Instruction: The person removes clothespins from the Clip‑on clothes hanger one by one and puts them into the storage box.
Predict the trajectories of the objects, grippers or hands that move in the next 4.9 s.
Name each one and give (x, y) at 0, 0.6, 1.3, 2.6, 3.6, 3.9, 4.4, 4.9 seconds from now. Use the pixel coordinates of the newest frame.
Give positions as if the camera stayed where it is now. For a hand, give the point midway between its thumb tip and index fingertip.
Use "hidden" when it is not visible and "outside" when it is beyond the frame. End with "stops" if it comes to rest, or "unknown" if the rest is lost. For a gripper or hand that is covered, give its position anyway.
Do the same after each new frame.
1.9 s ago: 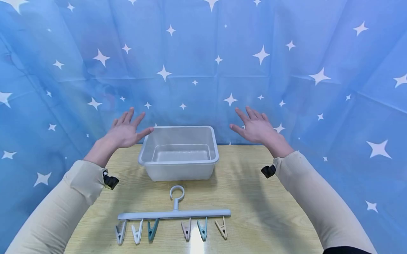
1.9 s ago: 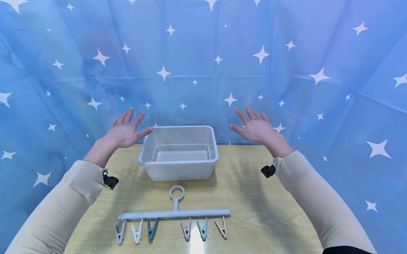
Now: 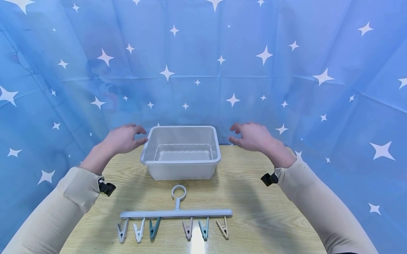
left hand: (151, 136) (152, 143) (148, 154) (150, 171) (154, 185) (155, 190) (157, 197) (160, 202)
right hand: (235, 135) (234, 142) (231, 147) (224, 164) (215, 180) (213, 187) (212, 195) (210, 202)

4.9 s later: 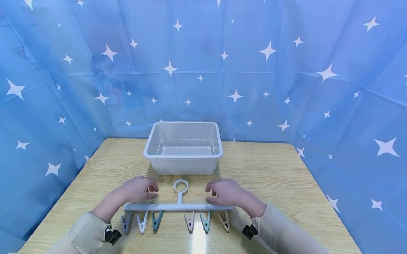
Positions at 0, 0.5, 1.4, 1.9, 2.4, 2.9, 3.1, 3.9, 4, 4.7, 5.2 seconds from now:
white clip-on clothes hanger: (179, 207) (179, 207) (179, 206) (179, 205) (181, 201) (183, 199) (185, 197) (187, 188) (187, 186) (184, 175) (179, 169)
beige clothespin: (225, 222) (225, 222) (225, 223) (225, 222) (228, 218) (233, 212) hidden hidden hidden (235, 162) (232, 157)
light teal clothespin: (206, 223) (206, 223) (212, 224) (213, 223) (215, 218) (219, 214) (220, 210) (225, 197) (225, 193) (221, 178) (216, 170)
left hand: (163, 196) (165, 200) (167, 208) (167, 208) (170, 204) (173, 202) (174, 200) (176, 195) (175, 193) (170, 185) (166, 179)
right hand: (212, 197) (210, 202) (212, 210) (212, 207) (215, 203) (219, 199) (220, 195) (223, 182) (224, 179) (228, 159) (231, 146)

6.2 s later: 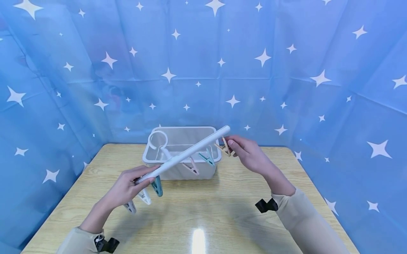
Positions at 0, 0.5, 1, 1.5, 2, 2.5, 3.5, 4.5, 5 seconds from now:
white clip-on clothes hanger: (172, 162) (172, 160) (172, 160) (169, 158) (168, 159) (167, 158) (165, 157) (161, 155) (160, 155)
beige clothespin: (226, 148) (224, 146) (224, 145) (223, 141) (221, 139) (221, 131) (221, 128) (220, 129) (216, 132)
light teal clothespin: (209, 159) (209, 156) (209, 155) (207, 153) (205, 152) (202, 151) (200, 149) (197, 145) (196, 145)
left hand: (160, 174) (161, 172) (161, 173) (159, 173) (157, 172) (157, 172) (155, 172) (152, 170) (151, 170)
right hand: (231, 141) (226, 142) (225, 143) (224, 139) (223, 135) (224, 133) (225, 131) (222, 132) (219, 135)

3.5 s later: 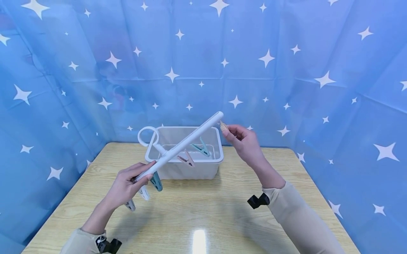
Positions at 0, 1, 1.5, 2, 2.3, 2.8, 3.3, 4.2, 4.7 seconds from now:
beige clothespin: (224, 128) (223, 129) (219, 133) (217, 135) (216, 136) (213, 139) (212, 142) (212, 144) (211, 146)
right hand: (227, 132) (225, 132) (222, 135) (220, 138) (219, 139) (217, 140) (215, 142) stops

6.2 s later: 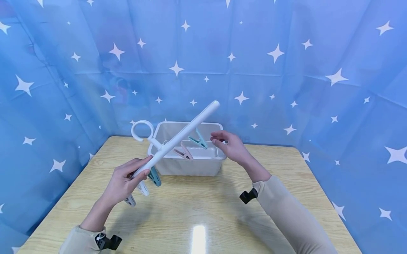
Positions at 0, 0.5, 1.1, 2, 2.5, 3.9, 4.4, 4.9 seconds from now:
light teal clothespin: (200, 141) (201, 141) (201, 140) (202, 141) (202, 140) (208, 145) stops
right hand: (216, 138) (214, 137) (213, 136) (212, 135) (211, 135) (208, 141) stops

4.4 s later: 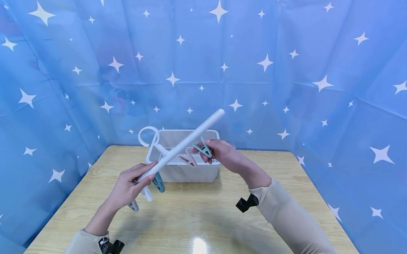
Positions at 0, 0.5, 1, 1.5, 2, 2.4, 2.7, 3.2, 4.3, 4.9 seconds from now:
light teal clothespin: (205, 150) (205, 147) (206, 146) (207, 143) (204, 136) (205, 134) (206, 134) (210, 132) stops
right hand: (204, 147) (205, 145) (207, 142) (208, 141) (208, 140) (208, 138) (210, 137) (211, 136) (213, 133) (214, 134)

